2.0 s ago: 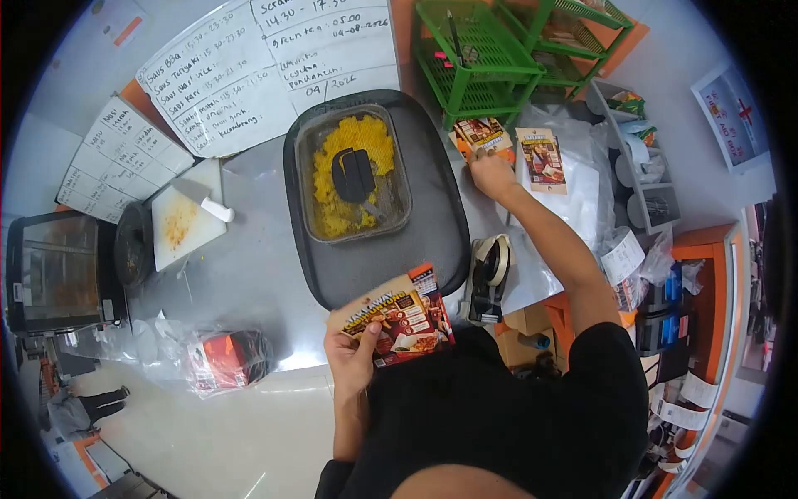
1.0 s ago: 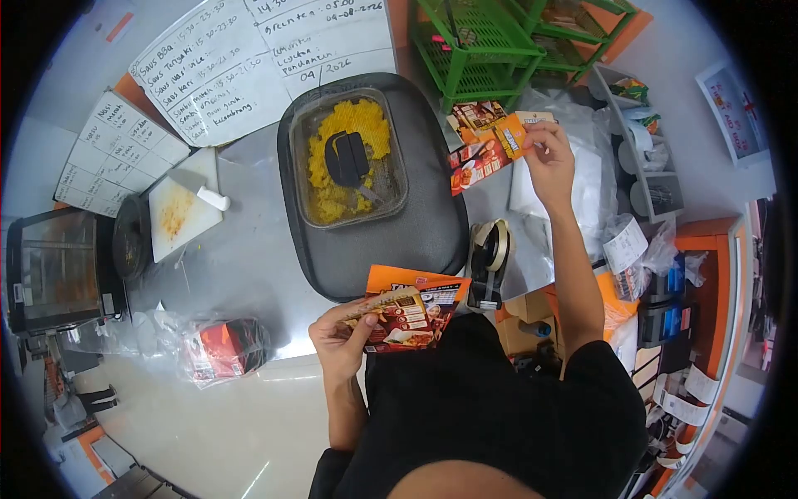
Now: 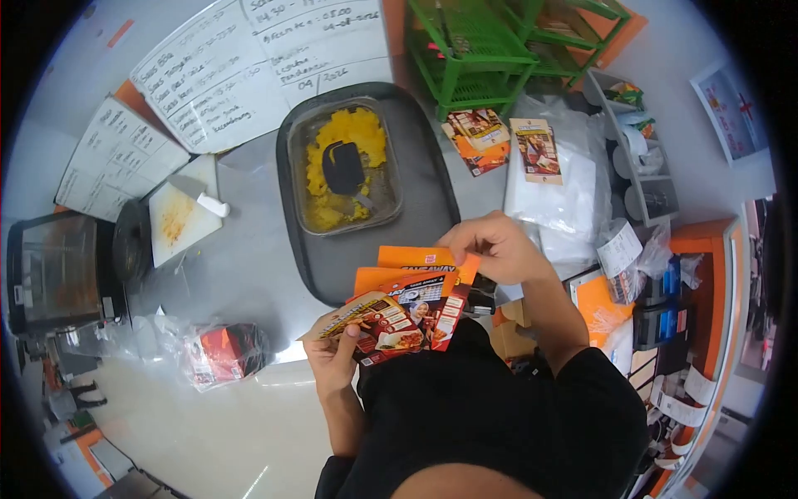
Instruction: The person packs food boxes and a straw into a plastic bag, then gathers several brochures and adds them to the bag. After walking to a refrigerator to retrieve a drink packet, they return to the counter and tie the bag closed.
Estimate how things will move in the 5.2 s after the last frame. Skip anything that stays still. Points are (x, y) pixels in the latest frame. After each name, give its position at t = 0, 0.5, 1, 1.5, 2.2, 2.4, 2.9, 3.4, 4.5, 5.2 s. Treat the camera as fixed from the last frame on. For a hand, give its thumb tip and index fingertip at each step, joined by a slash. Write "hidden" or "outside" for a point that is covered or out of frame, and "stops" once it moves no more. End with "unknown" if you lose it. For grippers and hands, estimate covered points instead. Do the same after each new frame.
stack of takeaway brochures: (389, 317) (315, 363) (237, 378) (253, 341) (323, 305) (300, 328) (213, 385) (148, 365) (153, 370) (153, 370)
single orange takeaway brochure: (436, 268) (316, 319) (295, 325) (511, 155) (472, 146) stops
clear plastic bag with red food boxes: (224, 353) (224, 353) (224, 353) (224, 353) (224, 353) (224, 353) (224, 353) (207, 354) (174, 366) (151, 373)
left hand: (354, 324)/(346, 301) (288, 366)/(282, 367) (225, 374)/(222, 362) (237, 341)/(225, 327) (318, 310)/(300, 285) (300, 331)/(288, 309) (224, 386)/(224, 363) (145, 361)/(131, 356) (130, 375)/(125, 365) (138, 401)/(138, 400)
right hand: (455, 258)/(456, 258) (332, 309)/(340, 311) (336, 302)/(327, 302) (522, 180)/(524, 169) (342, 315)/(340, 271) (311, 328)/(305, 292) (218, 366)/(207, 334) (155, 351)/(147, 340) (189, 377)/(188, 356) (156, 423)/(151, 417)

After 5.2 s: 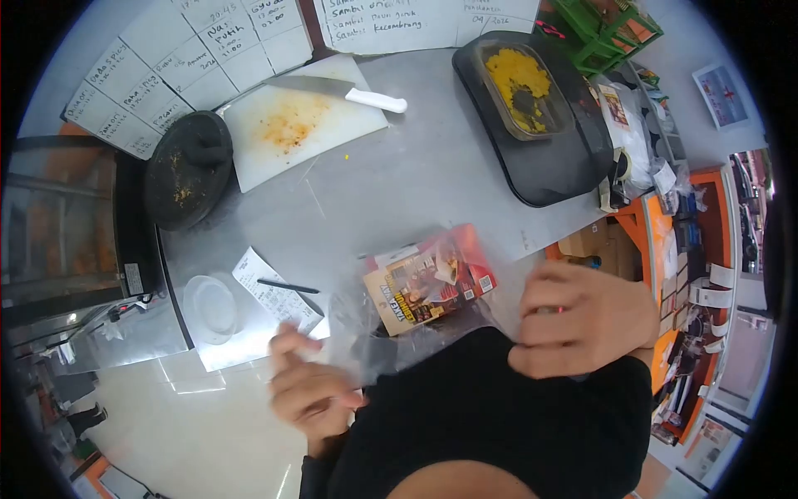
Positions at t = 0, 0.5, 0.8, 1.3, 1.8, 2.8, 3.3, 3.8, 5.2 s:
stack of takeaway brochures: (424, 286) (408, 274) (402, 271) (433, 258) (429, 249) (410, 213) (396, 247) (388, 265) (408, 278)
clear plastic bag with red food boxes: (421, 293) (416, 283) (416, 281) (418, 284) (414, 277) (479, 198) (460, 185) (391, 274) (396, 286)
sealed plastic drink cup: (355, 314) (352, 304) (355, 308) (348, 305) (348, 302) (493, 110) (429, 138) (381, 163) (440, 236)
thin white plastic tie: (317, 201) (317, 201) (317, 201) hidden hidden hidden hidden hidden (341, 183)
left hand: (369, 383)/(352, 385) (444, 318)/(447, 312) (468, 318)/(472, 314) (421, 304)/(418, 250) (444, 292)/(449, 249) (428, 154)/(337, 187) (473, 125)/(374, 182) (390, 270)/(357, 274) (394, 291)/(401, 281)
right hand: (537, 353)/(534, 343) (478, 317)/(450, 230) (415, 312)/(387, 287) (427, 329)/(431, 313) (384, 348)/(372, 320) (486, 304)/(462, 220) (517, 223)/(458, 143) (424, 264)/(393, 211) (373, 169)/(367, 165)

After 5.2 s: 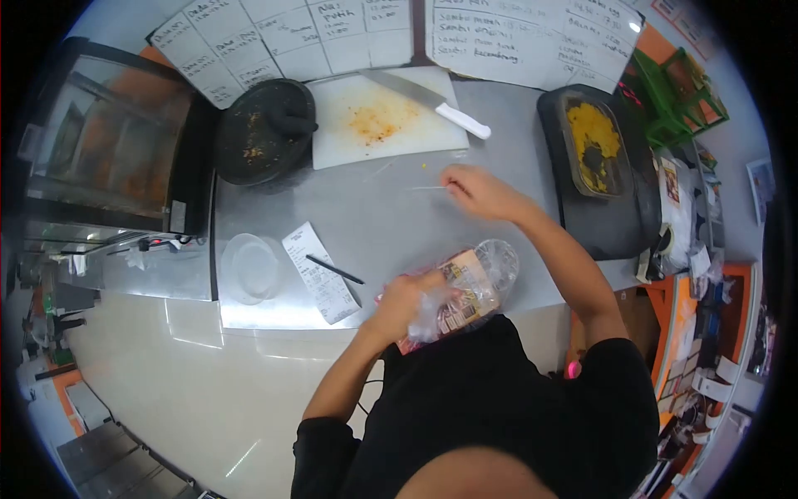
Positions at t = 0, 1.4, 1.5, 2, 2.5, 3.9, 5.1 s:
stack of takeaway brochures: (459, 293) (449, 271) (454, 267) (451, 272) (444, 274) (437, 275) (433, 275)
thin white plastic tie: (426, 188) (439, 283) (441, 283) (445, 292) (451, 288) (455, 291) hidden
left hand: (442, 302)/(451, 295) (430, 309)/(443, 287) (427, 302)/(439, 285) (441, 287)/(438, 275) (442, 290)/(444, 282) stops
right hand: (453, 185)/(448, 180) (450, 285)/(447, 269) (450, 287)/(448, 270) (453, 299)/(450, 289) (460, 290)/(460, 284) stops

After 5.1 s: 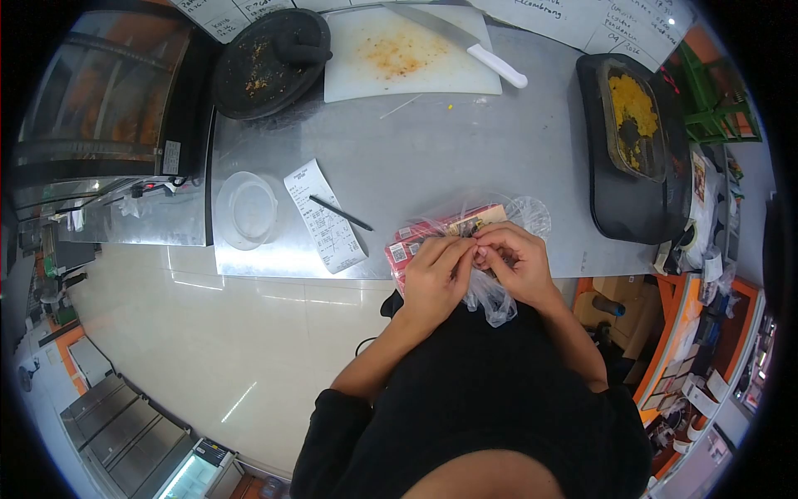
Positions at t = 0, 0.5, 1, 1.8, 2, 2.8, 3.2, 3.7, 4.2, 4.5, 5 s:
stack of takeaway brochures: (456, 230) (457, 230) hidden hidden hidden (438, 237) (434, 235) (442, 231) (447, 232) (454, 230) (458, 231)
clear plastic bag with red food boxes: (456, 245) (457, 245) (428, 262) (428, 266) (431, 267) (458, 257) (453, 255) (456, 250) (459, 249) stops

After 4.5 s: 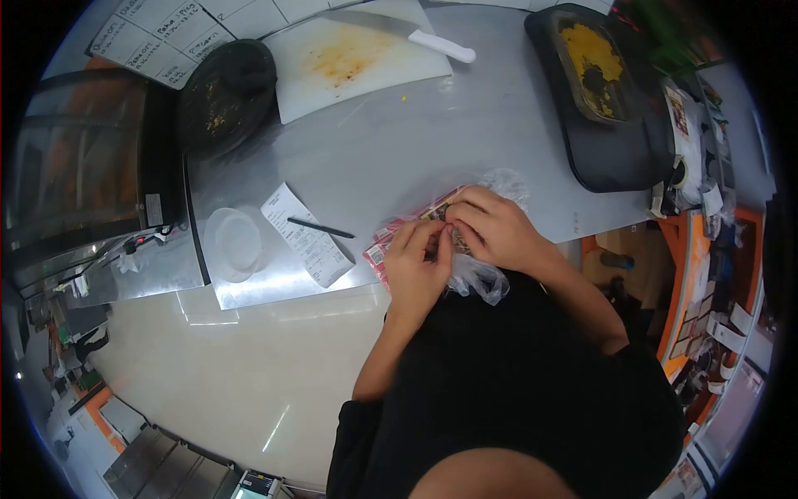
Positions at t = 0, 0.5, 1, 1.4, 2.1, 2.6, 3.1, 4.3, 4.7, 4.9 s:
stack of takeaway brochures: (419, 222) (423, 222) (421, 221) (417, 222) (419, 222) (448, 245) (469, 224) (471, 236) (466, 246) (460, 241)
clear plastic bag with red food boxes: (434, 237) (436, 237) (436, 236) (433, 237) (434, 237) (448, 251) (473, 237) (481, 248) (466, 243) (459, 240)
left hand: (449, 226)/(443, 222) (449, 227)/(443, 223) (446, 226)/(442, 223) (444, 227)/(441, 221) (440, 231)/(439, 217) (327, 196)/(321, 188) (455, 257)/(427, 203) (482, 275)/(480, 248) (420, 284)/(423, 267) (446, 295)/(460, 274)
right hand: (459, 223)/(456, 216) (461, 223)/(459, 217) (463, 219)/(458, 214) (463, 219)/(457, 214) (460, 235)/(450, 212) (519, 214)/(518, 193) (513, 212)/(520, 203) (509, 238)/(500, 213) (510, 214)/(489, 186) (503, 204)/(482, 171)

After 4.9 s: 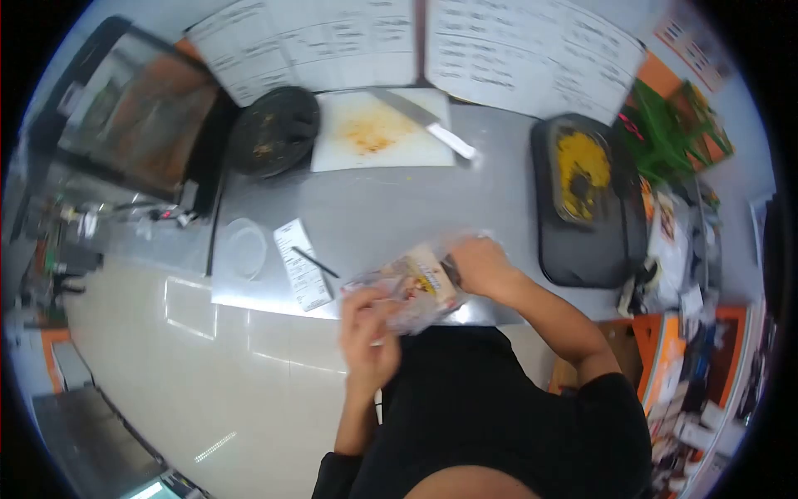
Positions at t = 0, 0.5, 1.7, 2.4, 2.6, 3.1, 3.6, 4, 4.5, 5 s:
stack of takeaway brochures: (411, 291) (386, 296) hidden hidden hidden hidden hidden hidden hidden hidden
clear plastic bag with red food boxes: (411, 289) (392, 301) hidden hidden hidden hidden hidden hidden hidden hidden
sealed plastic drink cup: (459, 264) (461, 284) (213, 475) outside (157, 489) outside outside outside outside outside
glass refrigerator door: hidden hidden outside outside outside outside outside outside (110, 484) (113, 489)
left hand: (386, 321)/(396, 303) (426, 311)/(429, 290) (212, 474)/(216, 473) outside (157, 487)/(159, 488) outside outside outside unknown
right hand: (460, 275)/(449, 246) (480, 301)/(463, 248) (288, 341)/(295, 337) (177, 425)/(178, 422) (186, 409)/(188, 406) (151, 490)/(152, 487) outside outside (125, 495)/(124, 491) (116, 489)/(118, 487)

